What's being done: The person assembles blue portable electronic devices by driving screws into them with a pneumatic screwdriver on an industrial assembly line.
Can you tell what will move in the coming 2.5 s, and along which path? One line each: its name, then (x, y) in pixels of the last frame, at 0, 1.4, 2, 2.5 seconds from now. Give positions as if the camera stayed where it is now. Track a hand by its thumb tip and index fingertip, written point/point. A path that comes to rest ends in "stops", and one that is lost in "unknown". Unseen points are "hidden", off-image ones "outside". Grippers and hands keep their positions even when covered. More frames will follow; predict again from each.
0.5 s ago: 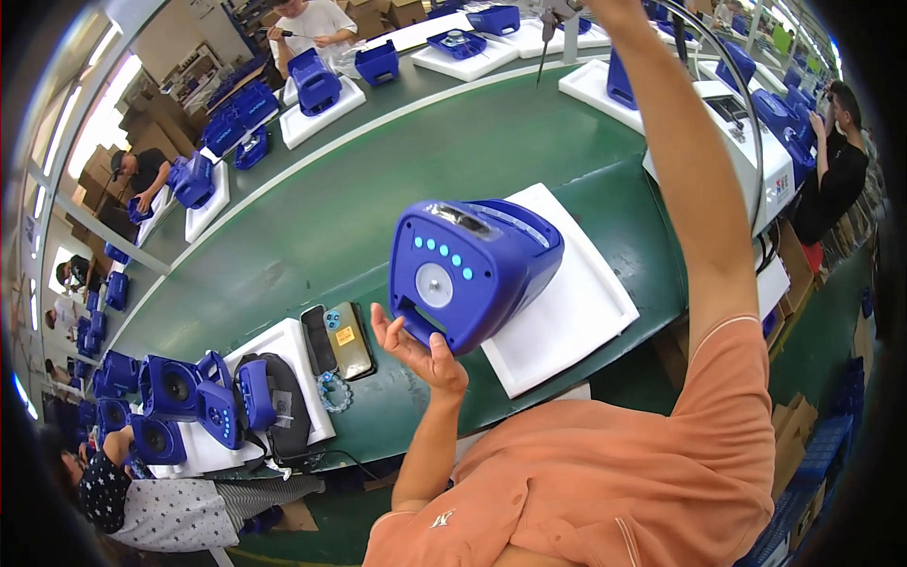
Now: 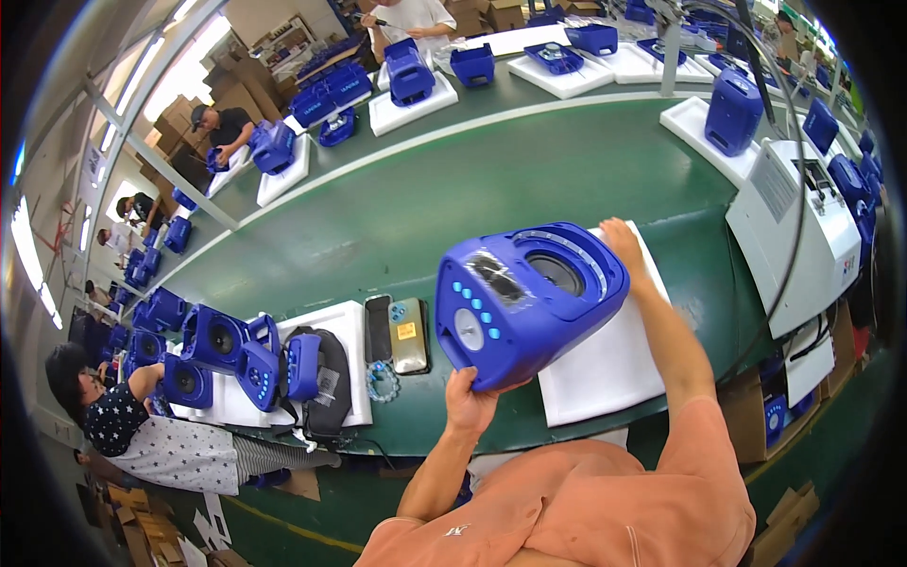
blue portable speaker: (527, 305) (559, 146) stops
white foam tray: (602, 340) (587, 322) (583, 327) (581, 327)
left hand: (472, 366)/(481, 335) (524, 303)/(515, 274) (514, 302)/(516, 288) (513, 299)/(515, 296)

